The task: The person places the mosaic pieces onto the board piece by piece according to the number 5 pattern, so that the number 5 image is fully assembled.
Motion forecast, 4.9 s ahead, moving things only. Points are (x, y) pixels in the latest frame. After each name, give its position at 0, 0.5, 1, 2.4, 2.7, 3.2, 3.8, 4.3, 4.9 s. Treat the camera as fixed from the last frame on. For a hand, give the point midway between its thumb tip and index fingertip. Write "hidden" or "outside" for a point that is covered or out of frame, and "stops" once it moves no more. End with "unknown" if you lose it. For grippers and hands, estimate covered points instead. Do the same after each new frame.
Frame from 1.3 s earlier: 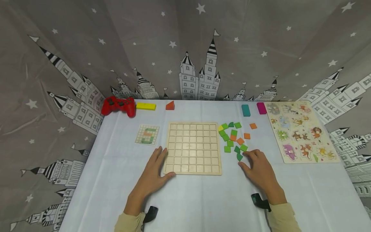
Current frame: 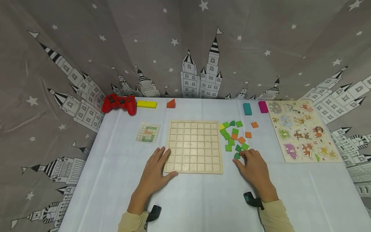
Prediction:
dark green quarter-circle tile: (237, 156) (235, 154) (201, 137) (187, 132) stops
orange square tile: (248, 135) (248, 135) (248, 135) (248, 135) (248, 135) (248, 135) (248, 135) (249, 136) (215, 133)
right hand: (230, 158) (228, 156) (195, 138) (181, 130) (181, 130) (185, 131) (244, 135) (243, 137) (207, 134)

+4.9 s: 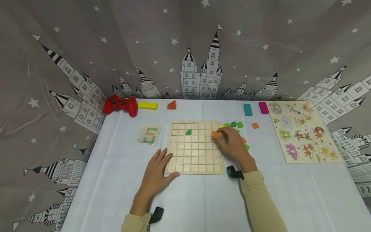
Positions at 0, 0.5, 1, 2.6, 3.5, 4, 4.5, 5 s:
orange square tile: (215, 134) (188, 138) stops
orange square tile: (255, 126) (255, 126) (255, 126) (255, 125) (229, 130) (187, 145) stops
right hand: (208, 135) (183, 138) (182, 138) (249, 127) (225, 131) (182, 145) (182, 145) (205, 139)

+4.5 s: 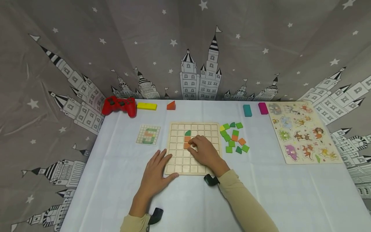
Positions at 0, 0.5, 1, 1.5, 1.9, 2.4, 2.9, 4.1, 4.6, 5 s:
orange square tile: (242, 142) (242, 142) (242, 141) (241, 139) (235, 137) (199, 144) (194, 146) stops
right hand: (181, 146) (205, 140) (235, 142) (236, 140) (228, 137) (193, 143) (188, 146) (222, 137) (227, 139) (232, 140)

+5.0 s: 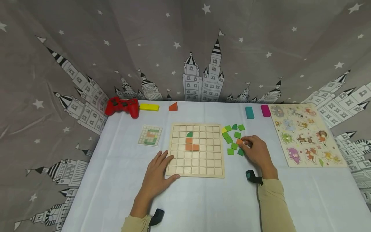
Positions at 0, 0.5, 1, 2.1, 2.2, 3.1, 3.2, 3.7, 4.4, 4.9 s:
orange square tile: (239, 142) (241, 141) (214, 145) (203, 148) stops
light green square tile: (241, 128) (241, 128) (241, 128) (241, 128) (241, 128) (241, 128) (241, 128) (241, 128) (238, 128) (198, 134)
right hand: (234, 142) (234, 142) (208, 145) (197, 148) (196, 148) (217, 139) (225, 135) (235, 128) (232, 129) (193, 134)

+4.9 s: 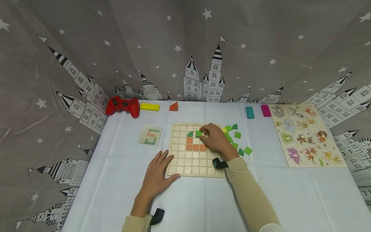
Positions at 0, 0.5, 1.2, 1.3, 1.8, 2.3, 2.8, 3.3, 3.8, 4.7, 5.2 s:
light green square tile: (238, 135) (238, 135) (238, 135) (238, 135) (238, 135) (231, 132) (204, 134) stops
light green square tile: (248, 151) (248, 151) (248, 151) (248, 151) (248, 151) (248, 151) (248, 151) (248, 151) (248, 151) (249, 151) (241, 142)
right hand: (193, 134) (190, 134) (212, 131) (221, 132) (232, 135) (224, 133) (198, 134) (198, 134) (199, 134) (241, 151) (234, 143)

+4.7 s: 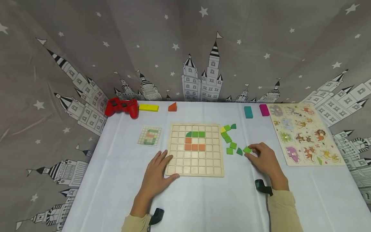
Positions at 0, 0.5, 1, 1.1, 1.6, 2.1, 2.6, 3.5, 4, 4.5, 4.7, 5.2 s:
light green square tile: (248, 150) (240, 142) (211, 134) stops
yellow square tile: (223, 130) (223, 130) hidden hidden hidden hidden hidden (224, 131) (231, 131) stops
right hand: (240, 151) (232, 143) (204, 135) (202, 135) (201, 134) (201, 134) (204, 133) (219, 132) (225, 130) (225, 132) stops

